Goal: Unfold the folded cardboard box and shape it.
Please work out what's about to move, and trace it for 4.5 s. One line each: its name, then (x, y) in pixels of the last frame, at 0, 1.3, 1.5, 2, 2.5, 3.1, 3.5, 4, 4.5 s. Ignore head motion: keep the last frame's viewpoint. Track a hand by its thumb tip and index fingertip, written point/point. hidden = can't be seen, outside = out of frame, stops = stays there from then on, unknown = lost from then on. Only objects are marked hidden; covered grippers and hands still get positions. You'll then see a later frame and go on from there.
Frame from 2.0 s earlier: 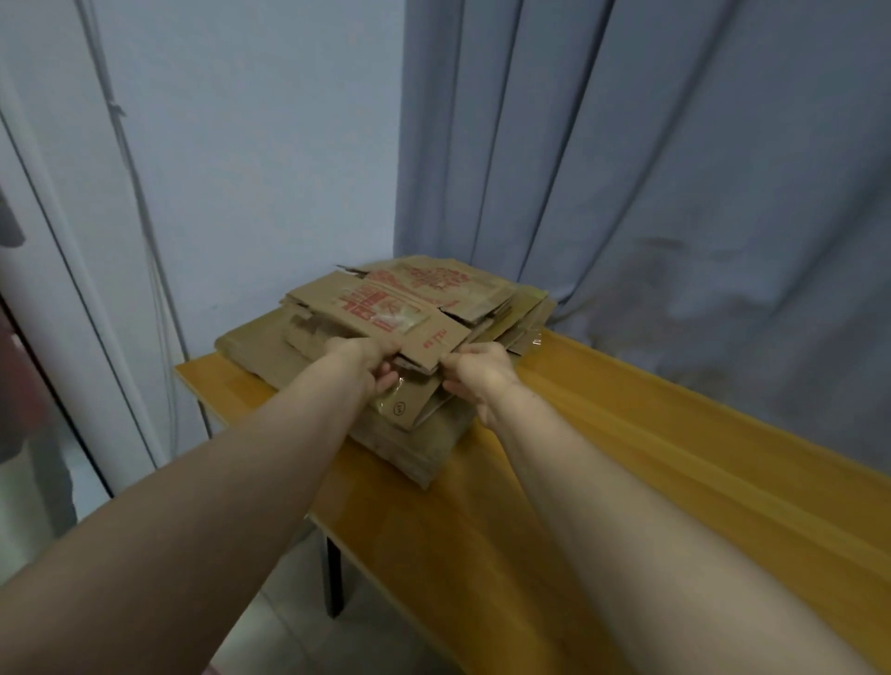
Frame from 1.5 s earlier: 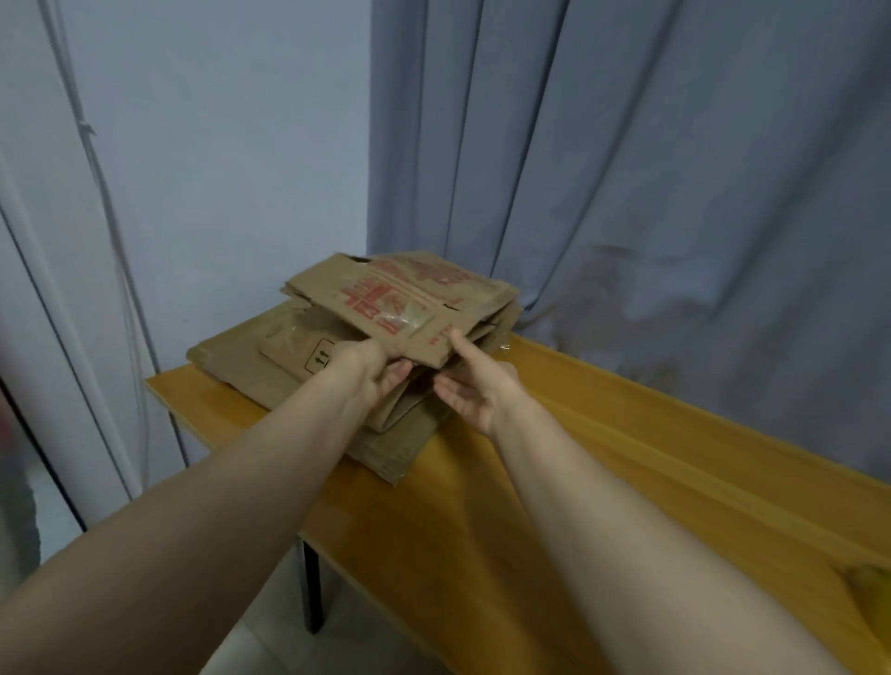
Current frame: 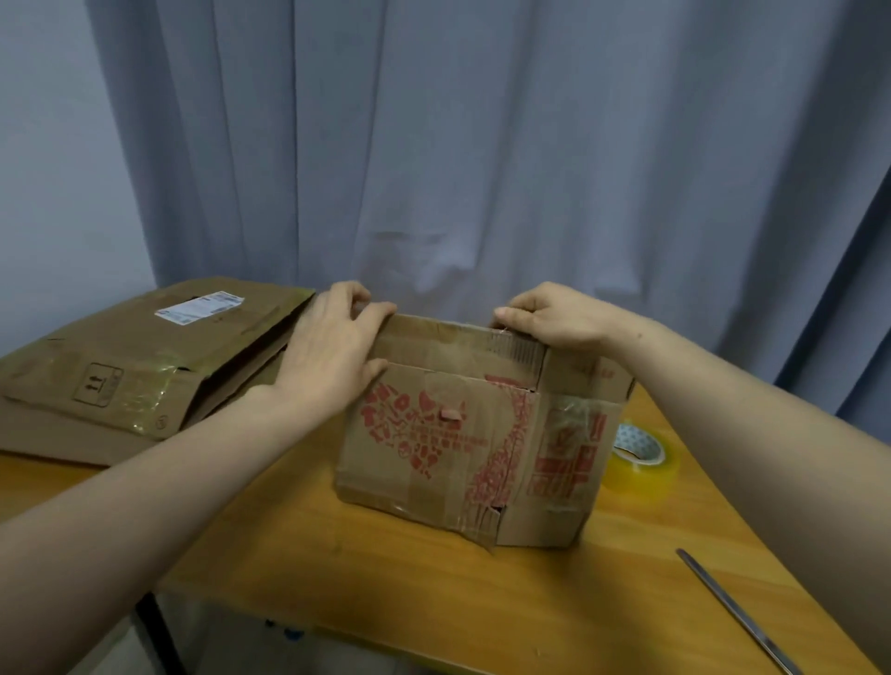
small cardboard box with red print: (473, 429) (459, 438) (463, 439) (467, 435) (464, 447) (454, 442) (453, 442) (452, 432) (443, 386)
left hand: (381, 369)/(384, 305) (340, 364)/(405, 369) (431, 371)/(456, 326) (421, 464)/(465, 416) (453, 433)/(440, 436) (445, 399)/(422, 317) (439, 391)/(453, 379) (436, 402)/(427, 354) (402, 369)/(378, 336)
right hand: (493, 312)/(493, 329) (517, 354)/(526, 345) (518, 350)/(525, 325) (523, 349)/(515, 293) (471, 338)/(473, 348) (493, 348)/(482, 322) (467, 373)/(468, 352) (462, 382)/(485, 348) (469, 406)/(469, 323)

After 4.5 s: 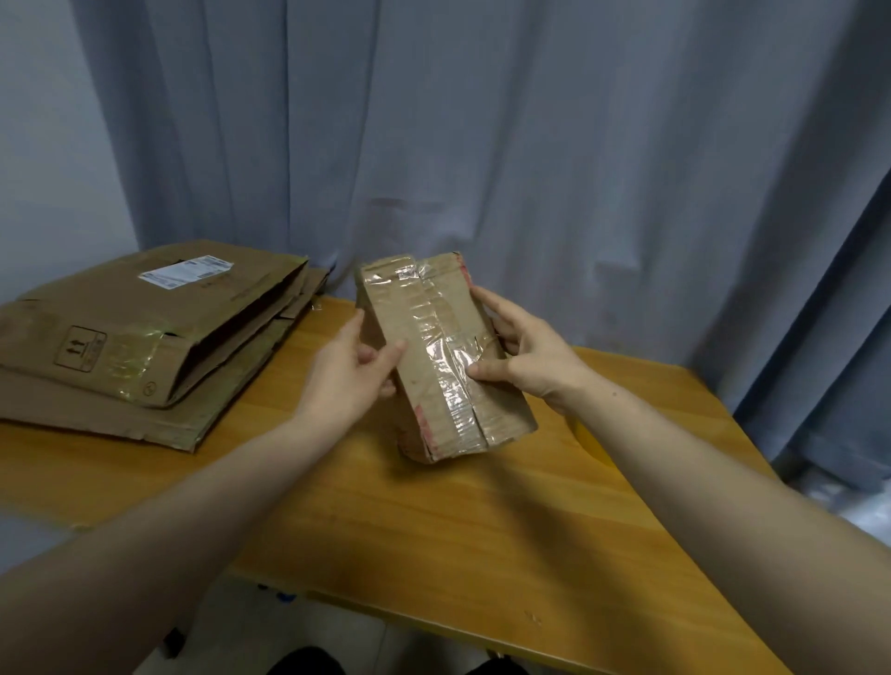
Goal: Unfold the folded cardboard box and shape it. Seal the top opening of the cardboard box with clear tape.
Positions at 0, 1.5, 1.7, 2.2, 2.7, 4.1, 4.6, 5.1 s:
small cardboard box with red print: (443, 356) (409, 395) stops
yellowish roll of clear tape: (590, 438) (590, 438) (590, 438) (590, 438) (590, 438) (590, 438) (624, 426) (625, 417)
left hand: (401, 338)/(375, 303) (328, 322)/(329, 303) (333, 317)/(332, 303) (361, 318)/(370, 310) (426, 345)/(430, 324) (511, 303)/(486, 277) (621, 331)/(610, 325) (587, 308)/(597, 311)
right hand: (469, 377)/(470, 292) (460, 317)/(464, 300) (444, 339)/(456, 313) (446, 360)/(456, 317) (444, 353)/(443, 323) (537, 305)/(538, 298) (627, 435)/(627, 387) (611, 435)/(615, 414)

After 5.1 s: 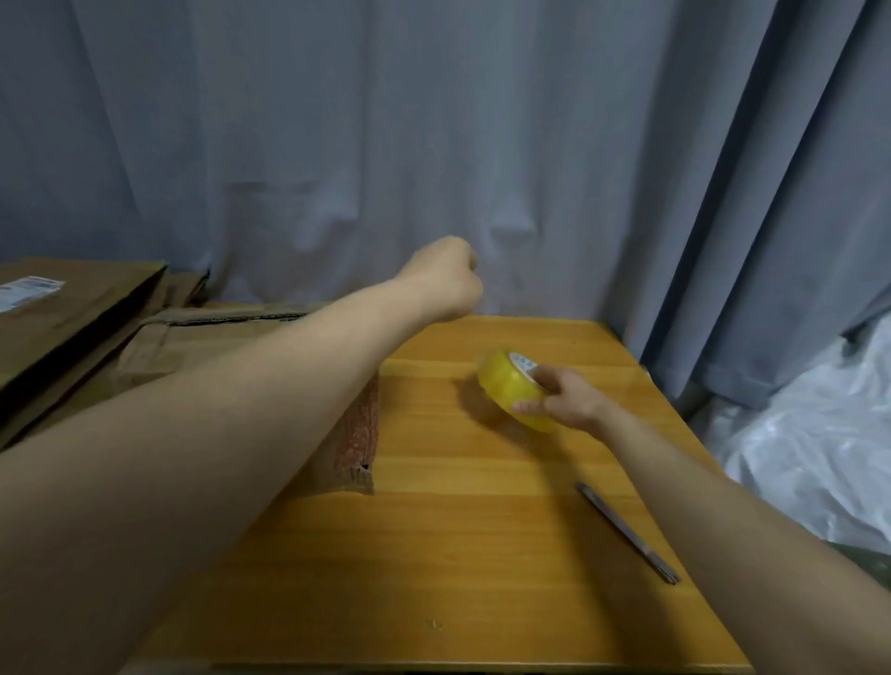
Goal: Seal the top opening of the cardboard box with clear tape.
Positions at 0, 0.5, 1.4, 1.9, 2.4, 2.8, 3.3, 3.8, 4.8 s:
small cardboard box with red print: (265, 376) (265, 376) (265, 376) (265, 376) (265, 376) (265, 376) (265, 376) (253, 411) (266, 410)
yellowish roll of clear tape: (518, 388) (477, 320) (387, 239) (378, 286) (379, 266) (403, 282) (401, 292) stops
left hand: (453, 280)/(469, 281) (419, 272)/(427, 264) (316, 173)/(292, 188) (179, 196)/(145, 206) (137, 223)/(106, 233) (134, 269)/(105, 273) (145, 268)/(135, 279) (122, 280)/(132, 295) (121, 302)/(146, 317)
right hand: (512, 407)/(518, 383) (505, 357)/(489, 331) (392, 192)/(416, 204) (411, 262)/(394, 224) (427, 248)/(403, 199) (392, 242)/(383, 228) (375, 274)/(369, 257) (380, 274)/(374, 259) (361, 272)/(365, 269)

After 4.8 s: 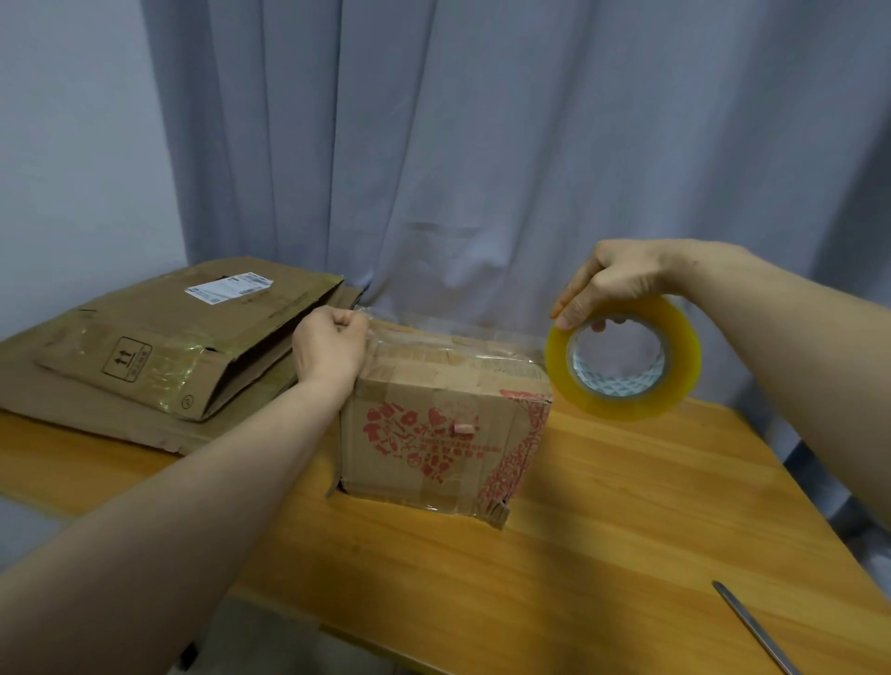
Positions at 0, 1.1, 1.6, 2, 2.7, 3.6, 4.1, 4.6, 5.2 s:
yellowish roll of clear tape: (622, 355) (615, 357) (613, 356) (620, 357) (623, 360) (620, 361) (617, 363) (612, 362) (617, 385)
left hand: (353, 313)/(362, 326) (360, 321)/(356, 339) (425, 340)/(413, 272) (457, 414)/(466, 333) (468, 412)/(508, 326) (481, 358)/(486, 338) (395, 339)/(379, 355) (385, 337)/(377, 328) (528, 429)/(525, 327)
right hand: (553, 325)/(552, 321) (545, 331)/(554, 327) (545, 335)/(553, 330) (551, 335)/(558, 330) (554, 336)/(561, 332) (550, 338)/(559, 335) (548, 339)/(555, 335) (543, 338)/(548, 333) (597, 356)/(565, 322)

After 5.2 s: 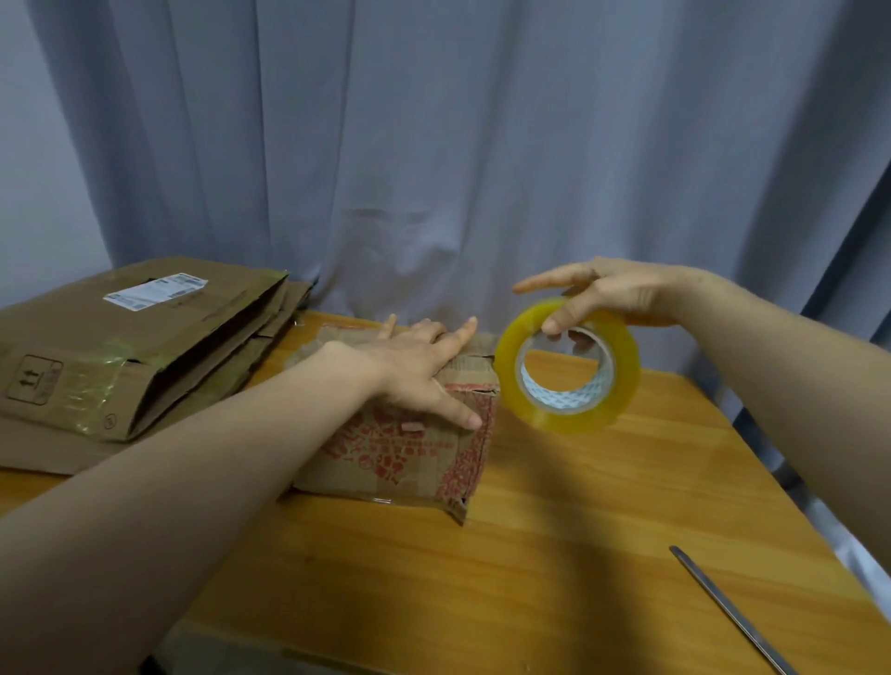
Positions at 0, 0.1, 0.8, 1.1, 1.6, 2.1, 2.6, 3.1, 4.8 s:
small cardboard box with red print: (394, 425) (397, 424) (405, 427) (405, 427) (402, 427) (396, 418) (390, 424) (385, 422) (431, 382)
yellowish roll of clear tape: (567, 366) (568, 368) (572, 396) (568, 410) (568, 414) (565, 412) (557, 413) (540, 420) (459, 471)
left hand: (480, 418)/(474, 313) (481, 418)/(475, 311) (494, 422)/(516, 345) (493, 422)/(515, 349) (490, 425)/(513, 364) (338, 335)/(315, 359) (316, 344)/(298, 364) (485, 372)/(463, 322) (441, 351)/(421, 366)
right hand: (544, 338)/(512, 305) (559, 332)/(527, 308) (542, 370)/(522, 344) (535, 385)/(519, 366) (528, 388)/(525, 380) (530, 392)/(517, 369) (518, 393)/(508, 373) (528, 407)/(519, 358) (468, 415)/(460, 412)

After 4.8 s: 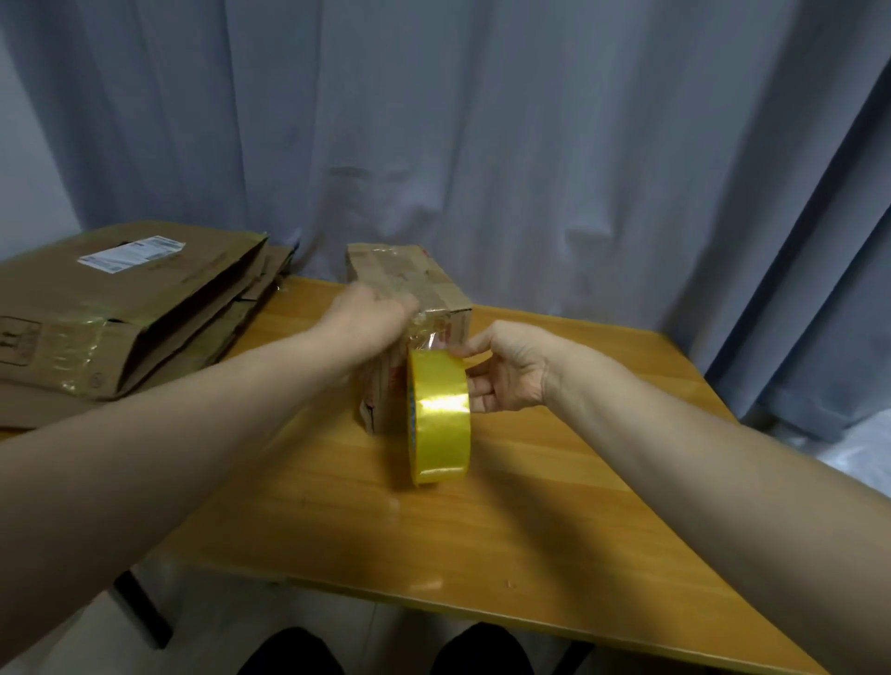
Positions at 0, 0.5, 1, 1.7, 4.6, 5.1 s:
yellowish roll of clear tape: (439, 415) (425, 408) (412, 401) (401, 396) hidden hidden
slim metal utility knife: (688, 528) (688, 528) (659, 512) (536, 332) hidden (520, 457)
right hand: (446, 362)/(438, 359) (596, 384)/(593, 402) (643, 493)/(639, 492) (536, 337)/(522, 330) unknown

